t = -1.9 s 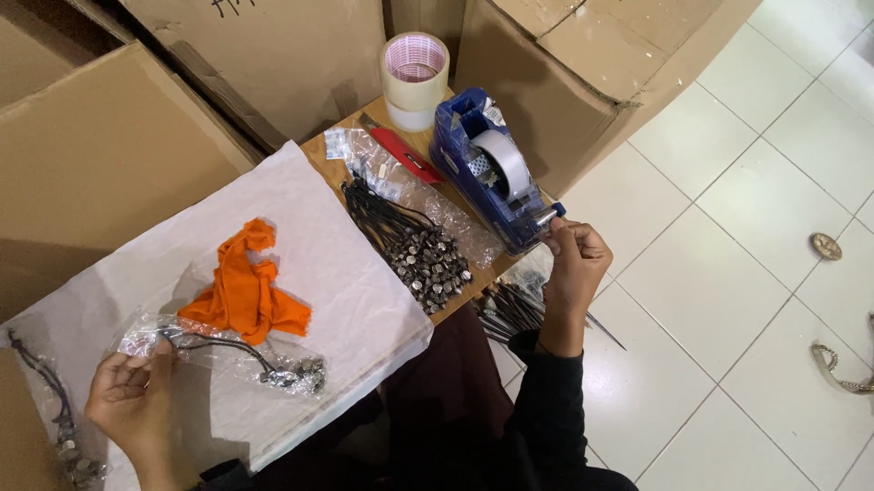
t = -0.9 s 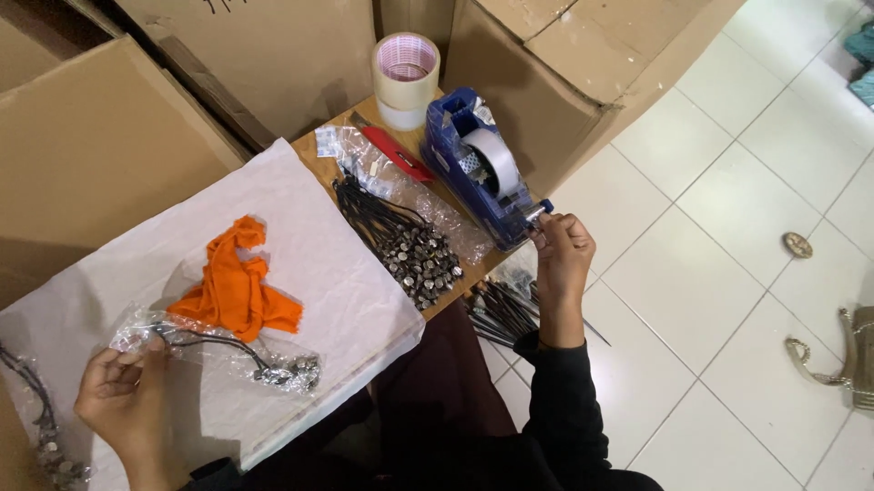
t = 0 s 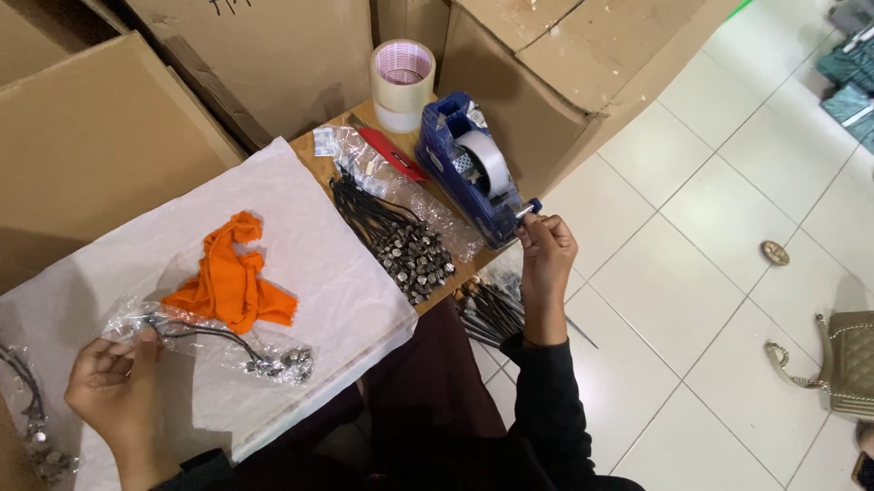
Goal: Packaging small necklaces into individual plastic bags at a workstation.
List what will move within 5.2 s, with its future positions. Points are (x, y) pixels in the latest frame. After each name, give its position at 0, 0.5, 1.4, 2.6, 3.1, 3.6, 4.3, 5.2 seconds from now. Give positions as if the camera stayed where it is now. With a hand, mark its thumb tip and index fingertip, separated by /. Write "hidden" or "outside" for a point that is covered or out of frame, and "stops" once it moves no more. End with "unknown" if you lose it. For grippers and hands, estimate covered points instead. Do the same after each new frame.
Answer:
necklace in clear plastic bag: (213, 340) (213, 341) (213, 339) (195, 338) (207, 349) (209, 358) (201, 366) (189, 362)
piece of clear tape: hidden (523, 223) (530, 243) hidden hidden hidden hidden hidden
left hand: (145, 330)/(123, 341) (143, 333)/(121, 344) (142, 330)/(117, 336) (139, 335)/(114, 326) (141, 340)/(59, 324) (145, 347)/(104, 319) (125, 355)/(115, 320) (141, 355)/(119, 321)
right hand: (530, 218)/(539, 233) (529, 222)/(535, 232) (544, 234)/(549, 247) (201, 380)/(191, 375) (218, 322)/(214, 322) (204, 335)/(203, 337) (185, 342)/(181, 345) (179, 342)/(178, 348)

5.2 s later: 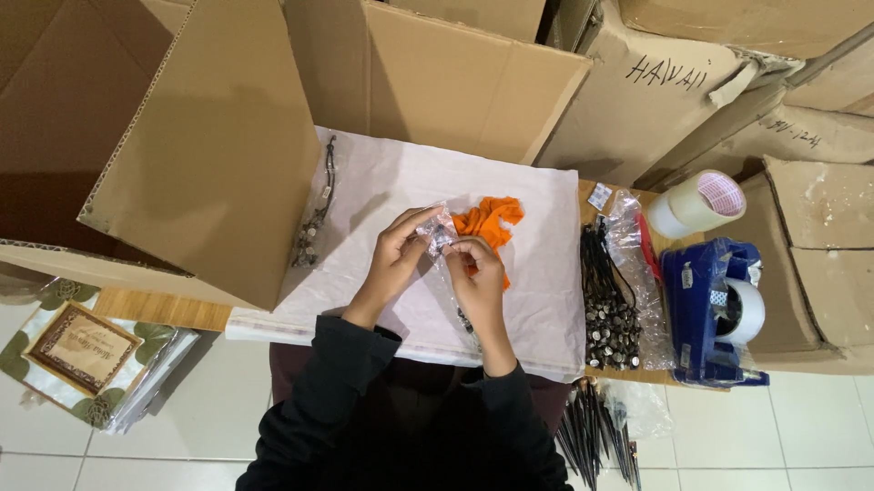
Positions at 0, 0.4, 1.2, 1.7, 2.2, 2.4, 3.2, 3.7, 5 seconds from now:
necklace in clear plastic bag: (447, 269) (444, 267) (441, 285) (441, 289) (430, 250) (422, 232) (317, 192) (325, 197) (363, 215)
stack of clear plastic bags: (636, 273) (636, 273) (636, 273) (636, 273) (636, 273) (636, 273) (636, 273) (636, 273) (652, 260)
left hand: (428, 240)/(443, 211) (439, 245)/(443, 212) (431, 240)/(433, 209) (431, 240)/(430, 215) (389, 209)/(355, 188) (411, 249)/(416, 239) (329, 258)/(312, 208) (344, 239)/(325, 201) (502, 309)/(489, 269)
right hand: (449, 251)/(446, 254) (446, 250)/(448, 253) (439, 256)/(445, 248) (431, 276)/(434, 260) (434, 291)/(436, 275) (419, 269)/(415, 256) (401, 286)/(411, 275) (399, 286)/(408, 278) (655, 333)/(656, 325)

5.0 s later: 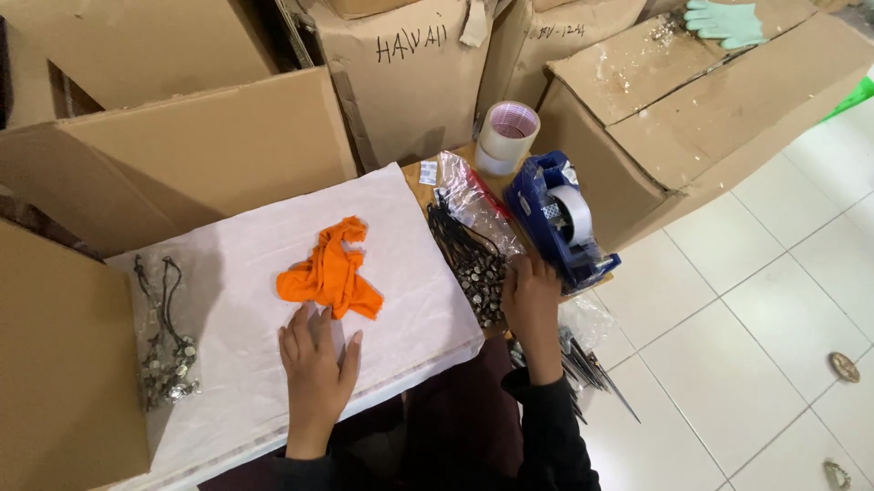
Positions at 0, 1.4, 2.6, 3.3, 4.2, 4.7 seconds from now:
black cord necklace with metal beads: hidden hidden hidden (510, 271) (315, 364) (291, 392)
stack of clear plastic bags: (481, 210) (498, 223) (488, 224) (479, 229) stops
left hand: (358, 338)/(329, 309) (358, 342)/(328, 313) (355, 344)/(325, 315) (352, 346)/(322, 317) (255, 382)/(287, 372) (279, 390)/(299, 399)
right hand: (513, 272)/(511, 264) (524, 246)/(525, 247) (496, 276)/(505, 259) (513, 237)/(508, 234) (332, 315)/(333, 305) (287, 379)/(264, 373)

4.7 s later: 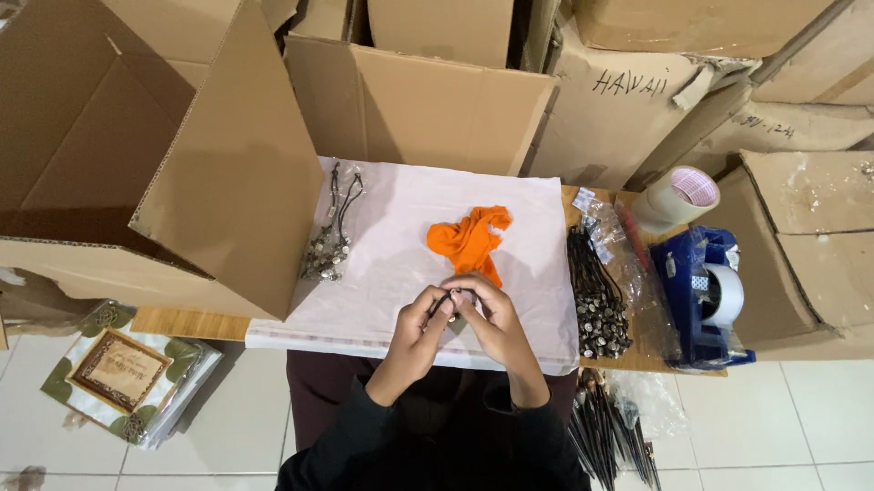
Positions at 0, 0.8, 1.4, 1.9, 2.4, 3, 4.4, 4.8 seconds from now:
left hand: (449, 302)/(456, 316) (439, 300)/(449, 309) (446, 297)/(456, 299) (460, 307)/(462, 300) (455, 306)/(458, 297) (446, 313)/(446, 307) (451, 296)/(452, 290) (405, 279)/(407, 271)
right hand: (454, 297)/(440, 283) (452, 315)/(451, 309) (455, 309)/(457, 296) (466, 306)/(463, 304) (469, 307)/(466, 303) (448, 328)/(446, 326) (461, 296)/(450, 291) (477, 282)/(480, 275)

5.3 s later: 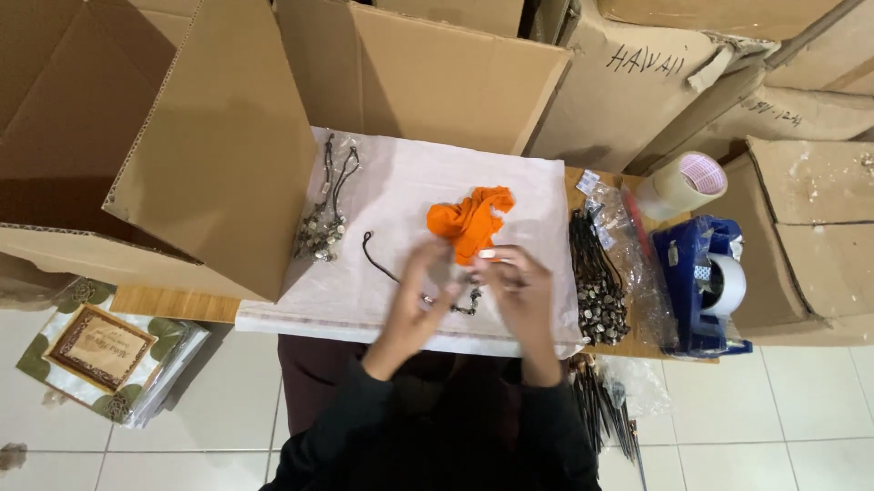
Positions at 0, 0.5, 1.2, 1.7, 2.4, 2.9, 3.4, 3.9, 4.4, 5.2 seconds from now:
small metal bead: (477, 277) (438, 224) (455, 176) (460, 180) (465, 186) (468, 191) (469, 192) hidden hidden hidden
left hand: (458, 284)/(446, 247) (429, 237)/(447, 237) (453, 180)/(464, 178) (456, 183)/(465, 189) (461, 189)/(460, 202) (462, 190)/(468, 198) (465, 194)/(470, 201) (456, 191)/(460, 206) stops
right hand: (478, 263)/(482, 253) (515, 279)/(510, 245) (481, 179)/(488, 190) (476, 187)/(483, 182) (462, 187)/(460, 186) (502, 181)/(490, 182) (495, 188)/(485, 184) (469, 183)/(461, 177) (464, 184)/(461, 179) (468, 181)/(462, 199)

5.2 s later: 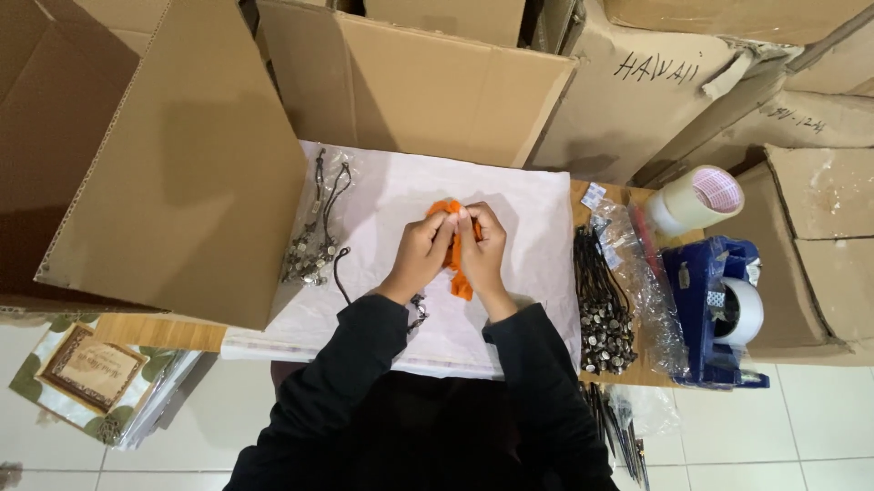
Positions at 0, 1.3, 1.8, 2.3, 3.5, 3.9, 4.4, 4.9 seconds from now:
right hand: (462, 207)/(456, 225) (463, 207)/(453, 212) (466, 208)/(457, 221) (467, 207)/(458, 204) (472, 206)/(462, 205) (478, 204)/(471, 211) stops

